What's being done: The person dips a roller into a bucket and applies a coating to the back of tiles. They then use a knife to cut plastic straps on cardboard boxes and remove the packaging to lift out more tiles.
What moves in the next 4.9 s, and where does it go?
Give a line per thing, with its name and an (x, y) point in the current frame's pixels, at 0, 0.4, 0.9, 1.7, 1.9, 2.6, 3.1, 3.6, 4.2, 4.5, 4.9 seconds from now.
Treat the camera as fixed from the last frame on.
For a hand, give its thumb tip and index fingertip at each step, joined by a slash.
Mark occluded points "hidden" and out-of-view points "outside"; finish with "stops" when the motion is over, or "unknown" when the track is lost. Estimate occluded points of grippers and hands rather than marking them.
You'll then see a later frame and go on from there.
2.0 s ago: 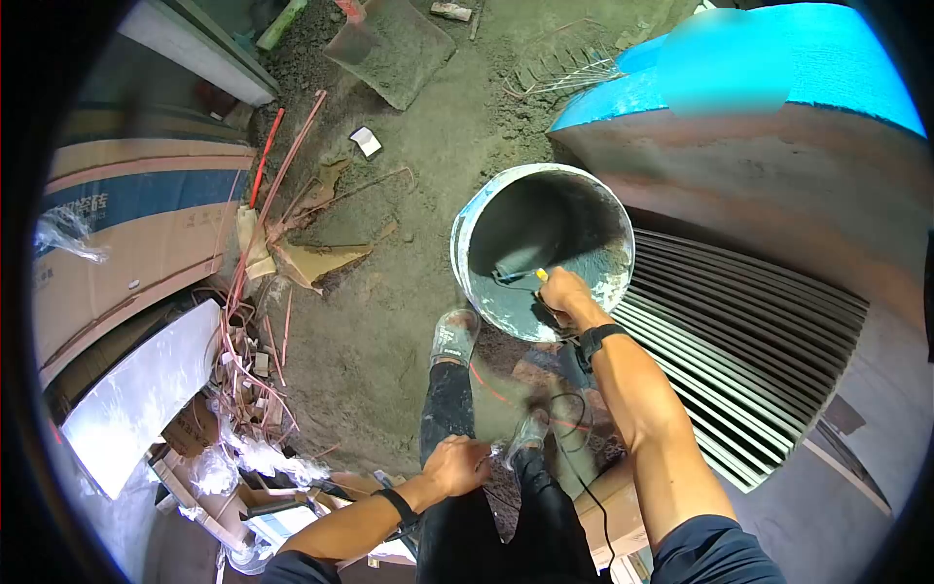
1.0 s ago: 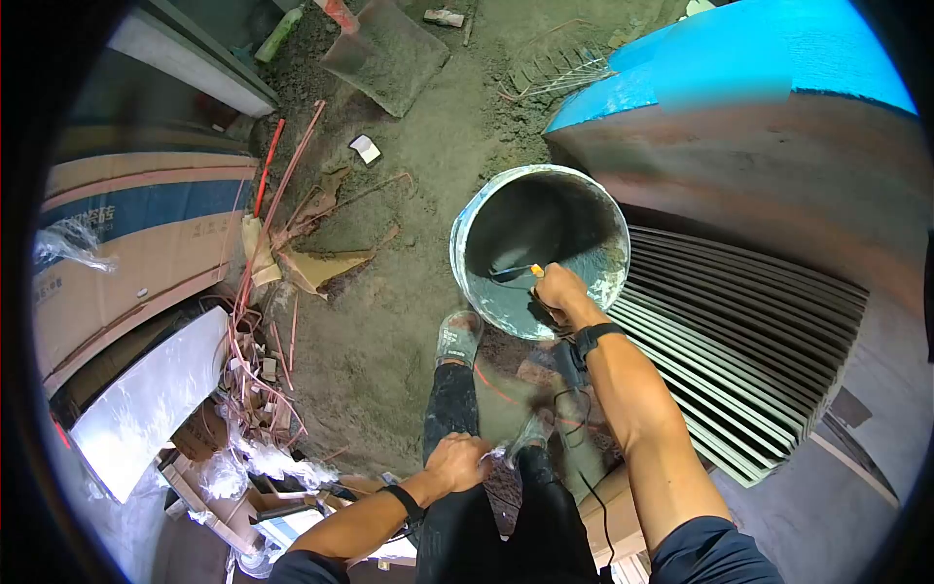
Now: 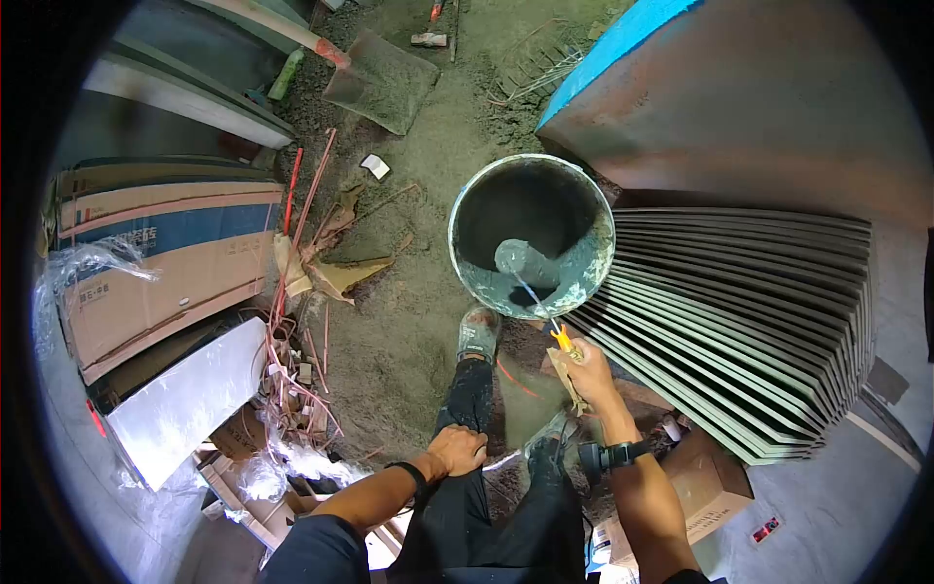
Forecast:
paint roller with orange handle: (528, 274) (541, 280) (538, 292) (540, 296) (536, 295) (534, 297) (544, 302) (635, 475) (778, 511) (784, 477) (783, 470)
left hand: (482, 450)/(476, 445) (432, 417)/(427, 410) (402, 435)/(394, 428) (417, 434)/(407, 425) (418, 430)/(408, 423) (418, 431)/(412, 424) (421, 432)/(416, 424) (455, 464)/(447, 452) (775, 524)/(782, 519) (808, 462)/(830, 449) (801, 458)/(826, 440)
right hand: (556, 356)/(562, 352) (557, 370)/(560, 363) (552, 383)/(556, 376) (554, 388)/(556, 379) (553, 384)/(555, 373) (553, 391)/(554, 384) (555, 395)/(556, 387) (635, 553)/(629, 531) (739, 561)/(740, 554) (735, 527)/(742, 521) (734, 519)/(741, 514)

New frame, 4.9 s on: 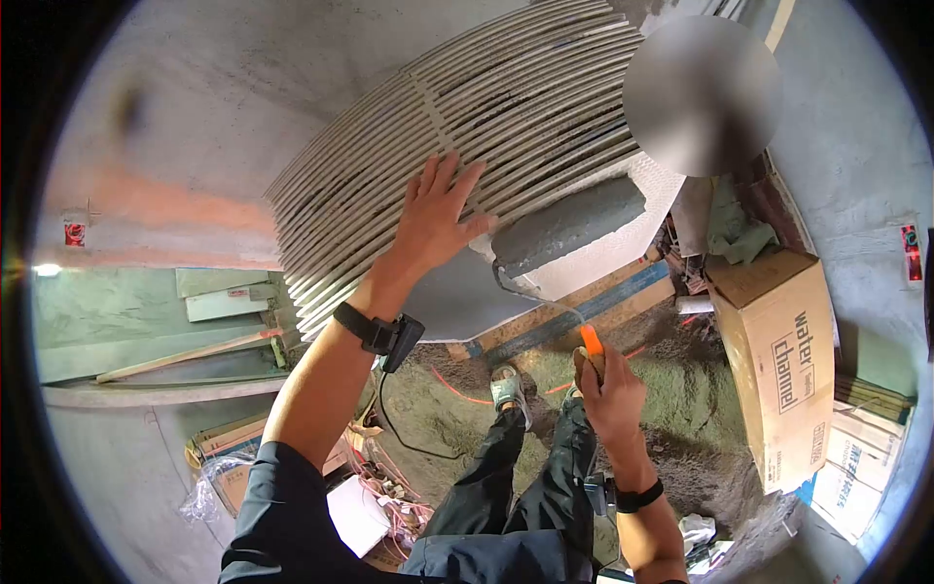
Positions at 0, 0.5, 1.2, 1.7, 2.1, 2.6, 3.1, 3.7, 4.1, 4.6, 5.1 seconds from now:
paint roller with orange handle: (566, 238) (583, 267) (595, 243) (632, 237) (646, 232) (668, 203) (635, 258) (631, 262) (646, 248) (633, 262) (636, 263)
left hand: (487, 220)/(477, 164) (485, 221)/(494, 175) (487, 227)/(513, 212) (479, 240)/(514, 214) (478, 247)/(507, 216) (479, 252)/(506, 217) (473, 253)/(498, 214) (477, 265)/(497, 220) (665, 140)/(666, 114) (668, 168)/(668, 119) (667, 166)/(673, 119)
right hand: (589, 365)/(604, 346) (595, 348)/(605, 345) (615, 352)/(627, 343) (655, 318)/(662, 317) (665, 313)/(675, 311) (690, 306)/(701, 303) (651, 310)/(654, 308) (643, 306)/(646, 306) (661, 304)/(665, 307) (641, 311)/(643, 309) (643, 309)/(646, 303)

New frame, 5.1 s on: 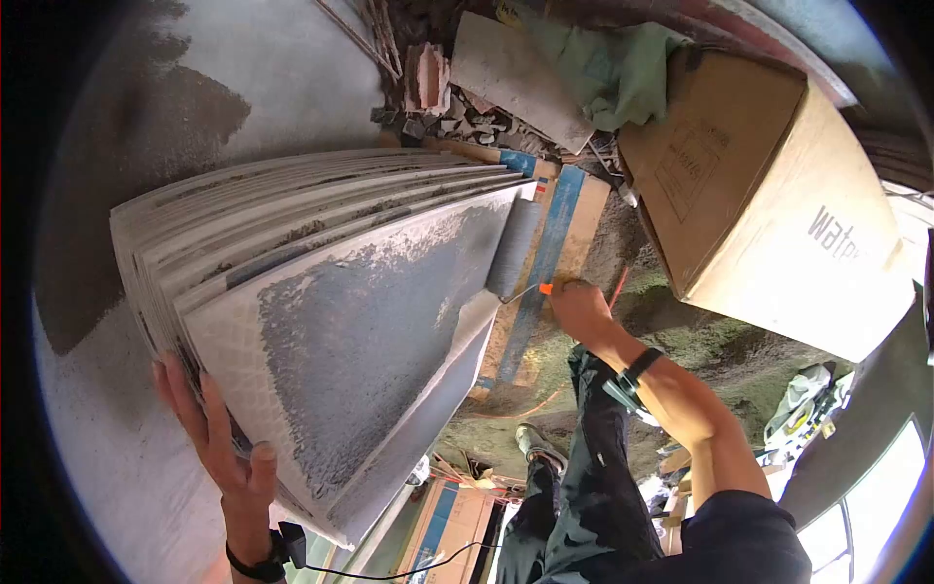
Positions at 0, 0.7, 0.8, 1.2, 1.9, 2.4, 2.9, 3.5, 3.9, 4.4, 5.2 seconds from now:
paint roller with orange handle: (512, 255) (506, 259) (493, 269) (439, 315) (419, 388) (483, 337) (456, 352) (498, 284) (485, 328) (521, 290) (521, 292)
left hand: (275, 451)/(202, 370) (264, 456)/(200, 373) (263, 452)/(206, 371) (262, 443)/(212, 370) (264, 436)/(210, 373) (255, 436)/(205, 368) (252, 432)/(205, 367) (248, 437)/(203, 367) (248, 428)/(201, 367) (256, 437)/(188, 360) (233, 425)/(182, 364)
right hand: (565, 304)/(564, 291) (572, 316)/(571, 299) (570, 342)/(571, 321) (556, 405)/(545, 390) (464, 482)/(455, 472) (490, 382)/(478, 388) (476, 431)/(469, 425) (495, 350)/(487, 356) (493, 400)/(482, 400) (528, 326)/(517, 337) (526, 323)/(517, 332)

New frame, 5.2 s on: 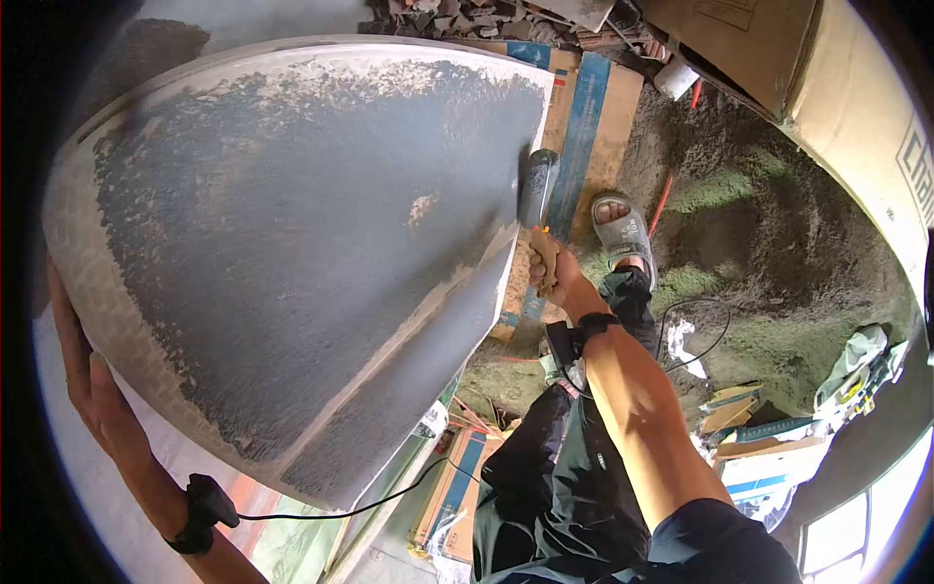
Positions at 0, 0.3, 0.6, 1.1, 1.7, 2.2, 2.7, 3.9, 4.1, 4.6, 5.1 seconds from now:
paint roller with orange handle: (539, 196) (502, 215) (541, 166) (544, 135) (552, 179) (535, 105) (524, 188) (538, 179) (541, 176) (526, 152) (497, 136)
right hand: (547, 234)/(535, 246) (531, 272)/(520, 291) (549, 209)/(538, 220) (564, 186)/(553, 197) (581, 268)/(582, 268) (569, 207)/(569, 188) (567, 264)/(559, 253) (587, 227)/(590, 222) (583, 224)/(585, 222) (594, 213)/(596, 213) (595, 224)/(598, 199)

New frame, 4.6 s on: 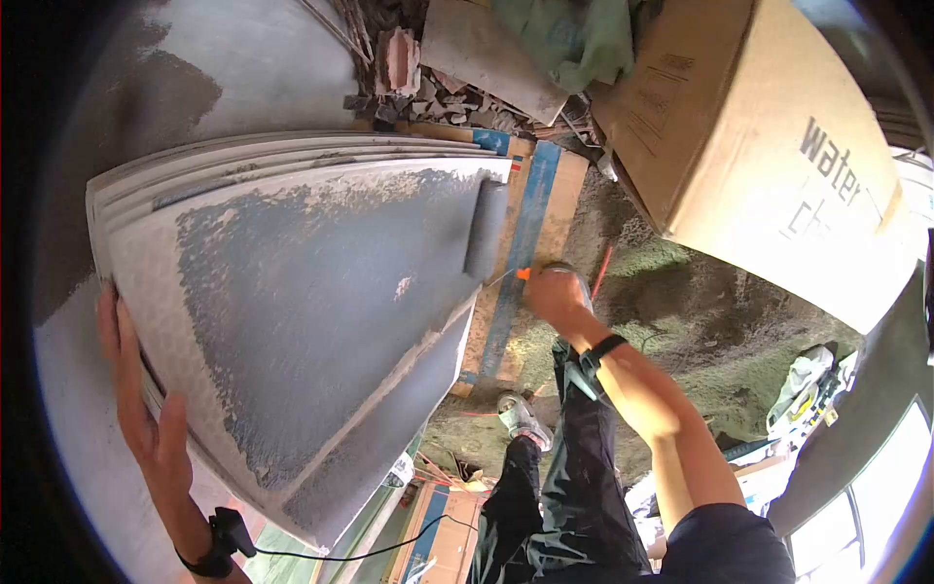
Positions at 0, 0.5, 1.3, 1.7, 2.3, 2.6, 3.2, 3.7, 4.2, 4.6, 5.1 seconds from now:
paint roller with orange handle: (486, 238) (465, 232) (452, 264) (277, 351) (231, 379) (196, 408) (258, 370) (245, 464) (280, 471) (300, 459) (274, 504)
left hand: (187, 399)/(134, 307) (178, 392)/(134, 307) (176, 392)/(130, 306) (170, 395)/(130, 311) (146, 397)/(130, 314) (129, 396)/(130, 313) (130, 392)/(132, 309) (251, 533)/(227, 498) (292, 542)/(263, 516) stops
right hand: (540, 287)/(542, 287) (539, 300)/(541, 281) (524, 334)/(524, 322) (486, 478)/(474, 457) (460, 516)/(449, 500) (443, 552)/(416, 534) (466, 504)/(455, 484) (430, 573)/(412, 556) (434, 566)/(432, 555) (432, 542)/(439, 535) outside/(409, 581)

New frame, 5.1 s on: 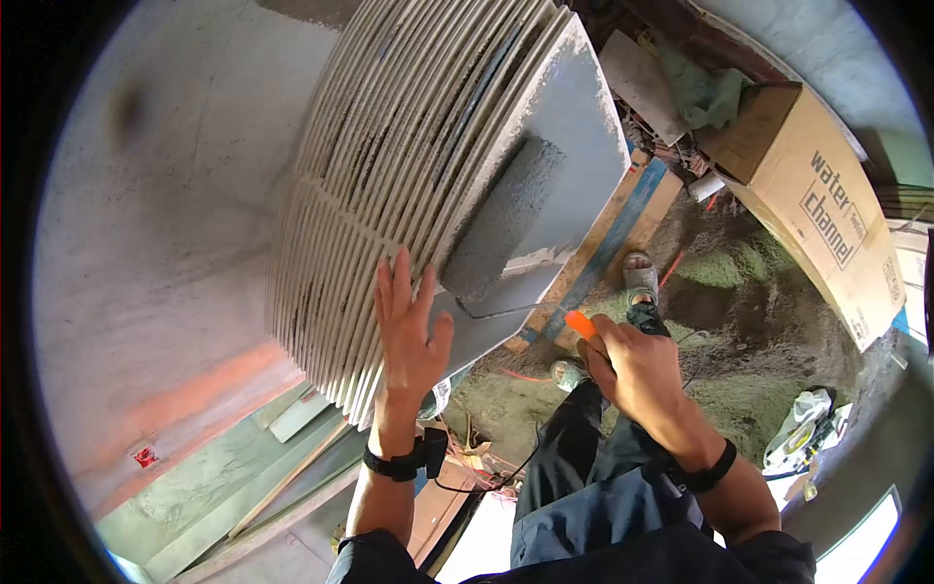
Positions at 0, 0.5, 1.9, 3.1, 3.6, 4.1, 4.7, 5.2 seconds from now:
paint roller with orange handle: (504, 231) (568, 224) (599, 212) (599, 163) (595, 168) (626, 163) (622, 177) (606, 164)
left hand: (438, 318)/(429, 271) (436, 319)/(429, 270) (442, 314)/(426, 268) (438, 330)/(428, 269) (439, 332)/(430, 267) (442, 325)/(430, 266) (469, 302)/(433, 272) (438, 329)/(429, 270)
right hand: (597, 347)/(604, 333) (615, 290)/(618, 283) (626, 240)/(631, 242) (645, 231)/(635, 237) (642, 237)/(633, 245) (638, 202)/(629, 209) (631, 214)/(625, 218) (634, 221)/(622, 227)

